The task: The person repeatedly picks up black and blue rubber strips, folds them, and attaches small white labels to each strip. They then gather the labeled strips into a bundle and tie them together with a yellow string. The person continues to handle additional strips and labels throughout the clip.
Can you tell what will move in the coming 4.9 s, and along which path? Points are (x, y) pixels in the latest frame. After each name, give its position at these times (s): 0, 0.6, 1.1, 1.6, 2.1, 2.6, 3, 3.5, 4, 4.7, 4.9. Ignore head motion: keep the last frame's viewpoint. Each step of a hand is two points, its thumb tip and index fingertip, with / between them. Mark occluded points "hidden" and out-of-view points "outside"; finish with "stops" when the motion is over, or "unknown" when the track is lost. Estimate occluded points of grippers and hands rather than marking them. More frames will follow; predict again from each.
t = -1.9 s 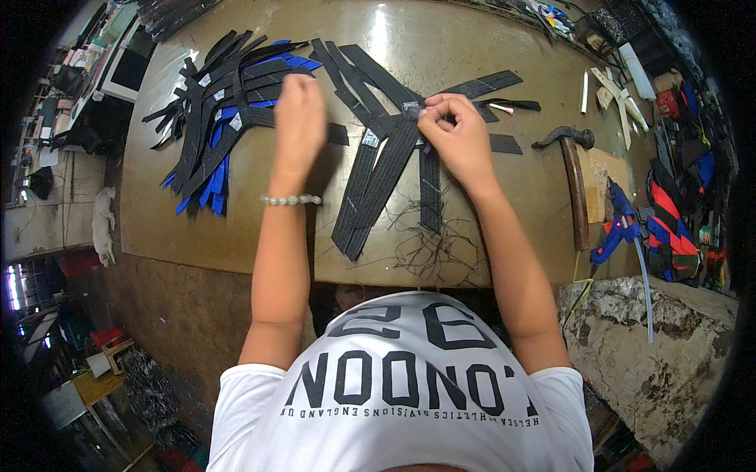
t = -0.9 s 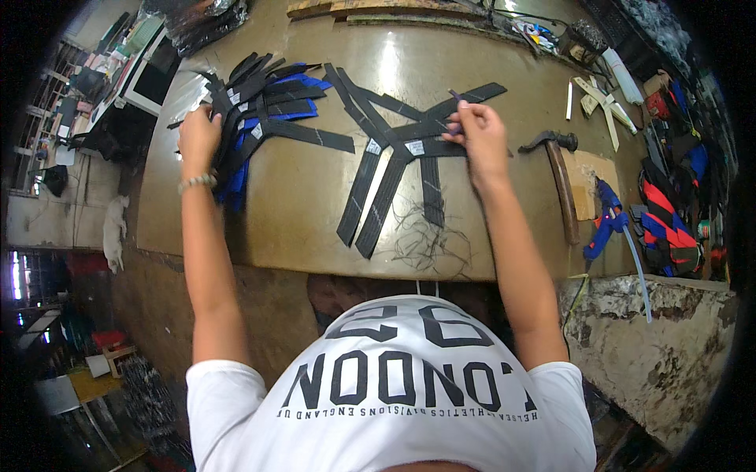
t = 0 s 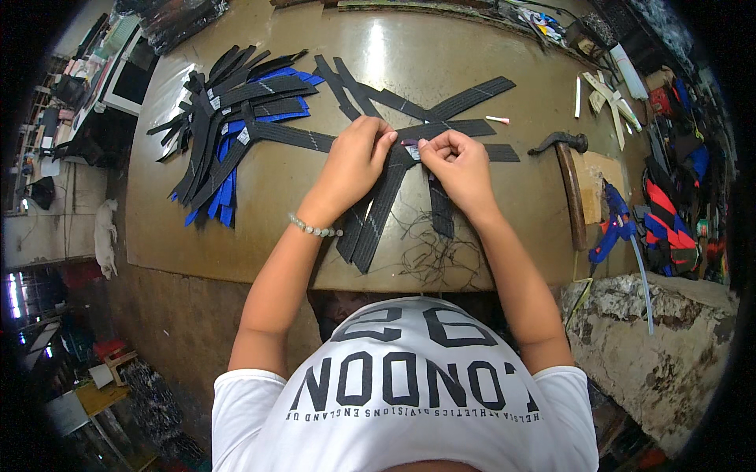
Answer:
purple seam ripper: (415, 143) (411, 140) (408, 141) (569, 112) (542, 114) (406, 136) (397, 144) (397, 144) (397, 146) (421, 123) (451, 118)
black Y-shaped strap with white label: (405, 153) (404, 152) (402, 153) (411, 152) (399, 131) (397, 145) (392, 152) stops
left hand: (393, 136)/(383, 133) (392, 136)/(382, 134) (376, 127)/(369, 129) (414, 185)/(398, 172) (391, 146)/(387, 142) (386, 149)/(377, 151) (379, 146)/(375, 155) (383, 149)/(374, 154) (380, 152)/(368, 157) (353, 133)/(350, 142) (407, 242)/(399, 237)
right hand: (419, 146)/(427, 155) (416, 145)/(424, 154) (415, 143)/(423, 152) (570, 120)/(564, 112) (541, 124)/(532, 125) (410, 142)/(416, 145) (403, 151)/(413, 152) (405, 144)/(413, 146) (402, 152)/(412, 148) (429, 127)/(426, 131) (455, 120)/(448, 126)

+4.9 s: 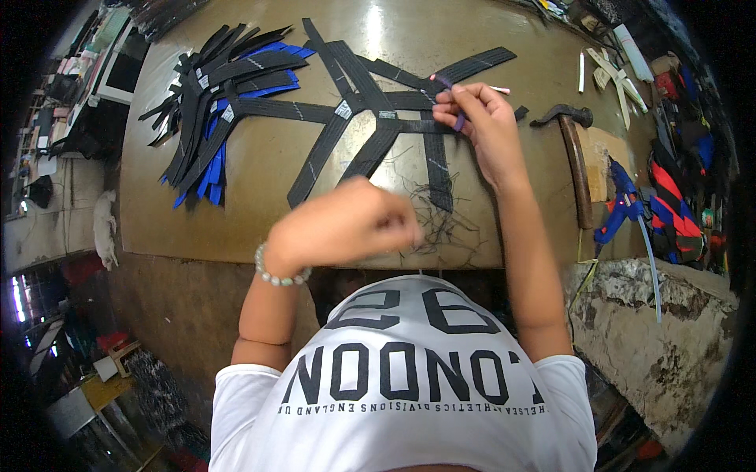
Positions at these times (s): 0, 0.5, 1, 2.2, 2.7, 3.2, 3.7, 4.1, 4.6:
purple seam ripper: (448, 86) (426, 107) hidden (596, 214) (614, 119) (547, 96) (429, 128) (416, 142) (416, 142)
black Y-shaped strap with white label: (386, 122) (386, 122) (380, 109) (215, 78) stops
black Y-shaped strap with white label: (347, 107) (347, 107) (347, 107) (347, 107) (339, 94) (394, 158) (404, 155) (410, 153) (410, 153)
tangle of black thread scraps: (437, 230) (437, 230) (425, 234) (489, 233) hidden hidden hidden hidden hidden
left hand: (402, 215)/(394, 210) (396, 200)/(404, 182) (377, 130)/(373, 116) (485, 260)/(487, 199) (388, 109)/(366, 86) (389, 159)/(387, 133) (394, 140)/(390, 133) (390, 145)/(384, 137) (390, 147)/(384, 141)
right hand: (452, 88)/(445, 95) (431, 109)/(432, 113) (436, 227)/(436, 210) (598, 212)/(592, 203) (615, 129)/(610, 128) (546, 111)/(542, 115) (432, 134)/(438, 138) (421, 147)/(431, 152) (418, 149)/(428, 155)

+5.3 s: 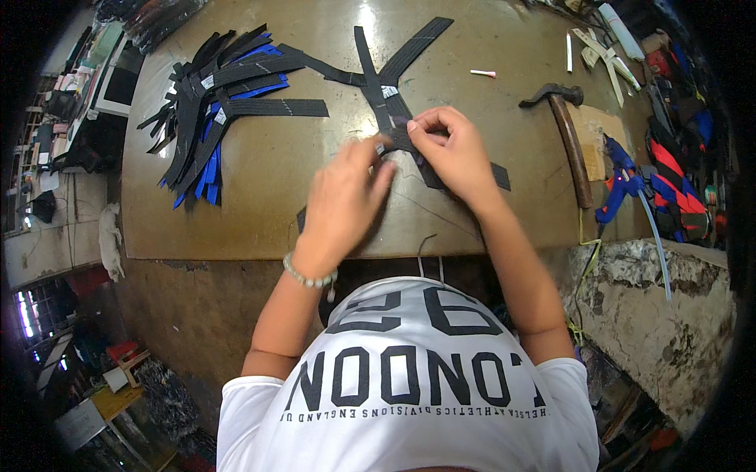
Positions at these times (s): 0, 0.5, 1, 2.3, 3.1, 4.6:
purple seam ripper: (403, 122) (557, 84) (398, 103) (390, 122) (501, 56) (363, 93)
black Y-shaped strap with white label: (389, 142) (382, 123) (375, 115) (373, 120) (329, 82) (350, 118)
left hand: (396, 177)/(383, 167) (362, 125)/(358, 109) (385, 139)/(370, 128) (369, 137)/(361, 133) (315, 81)/(311, 85) (348, 147)/(343, 136)
right hand: (410, 121)/(415, 129) (559, 89)/(560, 90) (402, 106)/(409, 111) (397, 126)/(406, 124) (504, 56)/(489, 58) (366, 100)/(373, 100)

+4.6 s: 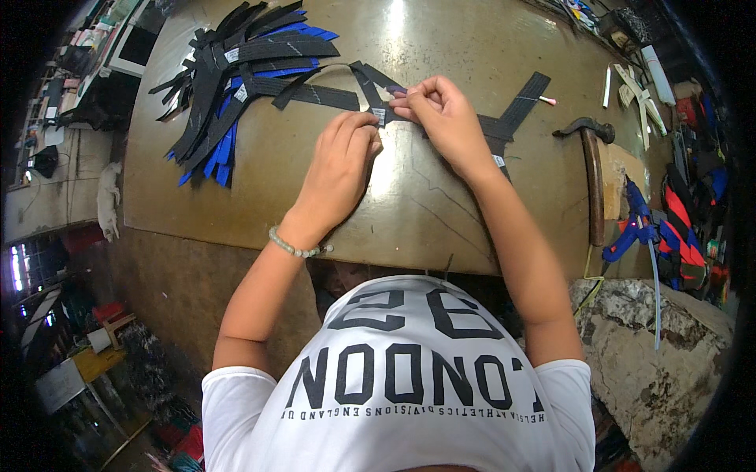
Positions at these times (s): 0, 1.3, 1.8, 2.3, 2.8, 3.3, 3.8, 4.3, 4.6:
purple seam ripper: (399, 92) (422, 74) (508, 55) (554, 69) (480, 141) (478, 137) (451, 133) (454, 131) (467, 130)
black Y-shaped strap with white label: (379, 114) (377, 114) (226, 78) stops
black Y-shaped strap with white label: (494, 147) (494, 147) (494, 147) (499, 156) (460, 144) (456, 141) (447, 136) stops
left hand: (375, 146)/(372, 134) (383, 130)/(372, 110) (157, 12)/(146, 18) (475, 153)/(473, 133) (454, 138)/(447, 130) (445, 125)/(436, 121) (433, 118)/(427, 128) (429, 111)/(426, 117) (441, 138)/(429, 112)
right hand: (401, 99)/(408, 100) (437, 69)/(429, 75) (519, 53)/(508, 54) (561, 75)/(545, 77) (486, 145)/(489, 153) (479, 144)/(484, 150) (457, 140)/(464, 145) (460, 138)/(466, 144) (469, 135)/(477, 142)

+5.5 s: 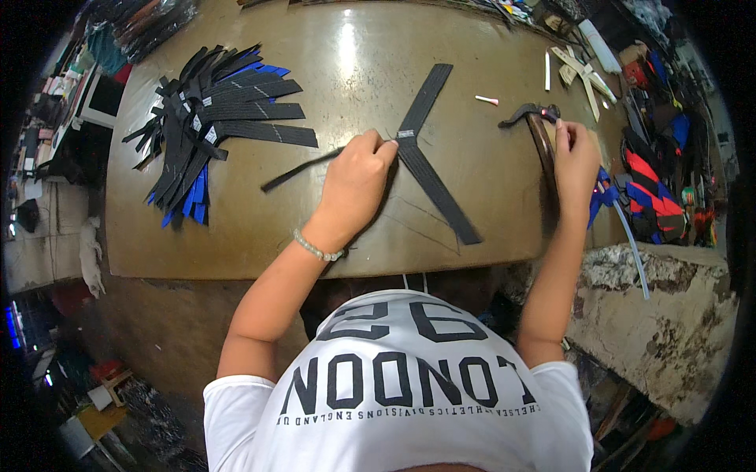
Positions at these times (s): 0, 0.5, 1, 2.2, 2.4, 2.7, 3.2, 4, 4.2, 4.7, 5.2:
purple seam ripper: (552, 118) (410, 156) (407, 152) (436, 142) (440, 137) (439, 134) (509, 126) (408, 150) (412, 147) (405, 153) (422, 136)
black Y-shaped strap with white label: (404, 142) (405, 147) (404, 147) (408, 148) (408, 148) (408, 145) (400, 95) (402, 146) stops
left hand: (390, 153)/(386, 150) (390, 150)/(382, 145) (385, 139)/(379, 134) (361, 117)/(360, 121) (304, 102)/(314, 110) (389, 154)/(379, 138) (376, 117)/(374, 107) (384, 155)/(383, 142) (374, 144)/(371, 138) (386, 160)/(379, 150) (384, 157)/(382, 146)
right hand: (551, 119)/(556, 123) (417, 162)/(425, 159) (413, 158)/(421, 159) (435, 145)/(439, 149) (440, 141)/(443, 145) (440, 136)/(442, 142) (519, 123)/(508, 123) (416, 156)/(424, 159) (415, 156)/(422, 157) (411, 159)/(418, 161) (424, 141)/(428, 146)

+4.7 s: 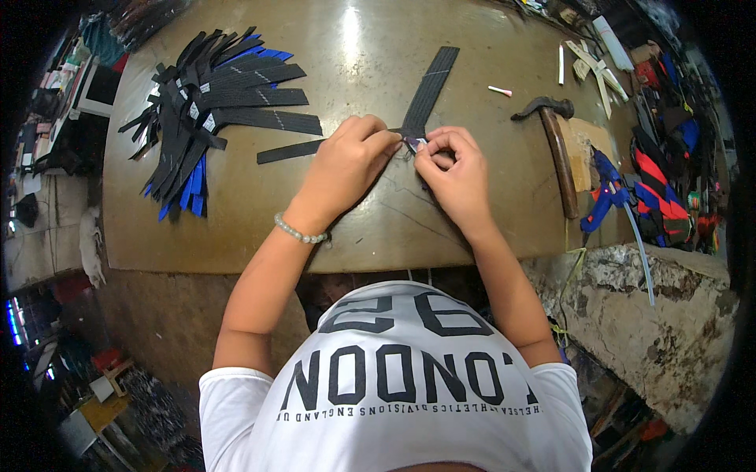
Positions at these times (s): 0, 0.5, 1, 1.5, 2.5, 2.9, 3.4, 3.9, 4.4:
purple seam ripper: (413, 143) (432, 125) (551, 97) (552, 96) (554, 113) (548, 108) (559, 103) hidden hidden
black Y-shaped strap with white label: (190, 110) (190, 110) (190, 110) (190, 110) (240, 110) (217, 105) stops
black Y-shaped strap with white label: (412, 135) (411, 136) (418, 196) (418, 196) (418, 196) (418, 196) (418, 196) (428, 199) (196, 9)
left hand: (394, 149)/(387, 139) (392, 147)/(389, 135) (375, 120)/(367, 121) (253, 234)/(250, 205) (198, 82)/(219, 81) (215, 111)/(215, 100) (358, 199)/(379, 167) (400, 199)/(419, 177) (108, 193)/(79, 163)
right hand: (420, 149)/(427, 151) (434, 131)/(437, 136) (555, 101)/(553, 109) (537, 101)/(542, 86) (559, 121)/(564, 122) (551, 110)/(557, 117) (563, 106)/(563, 107) (454, 207)/(444, 179) (248, 19)/outside

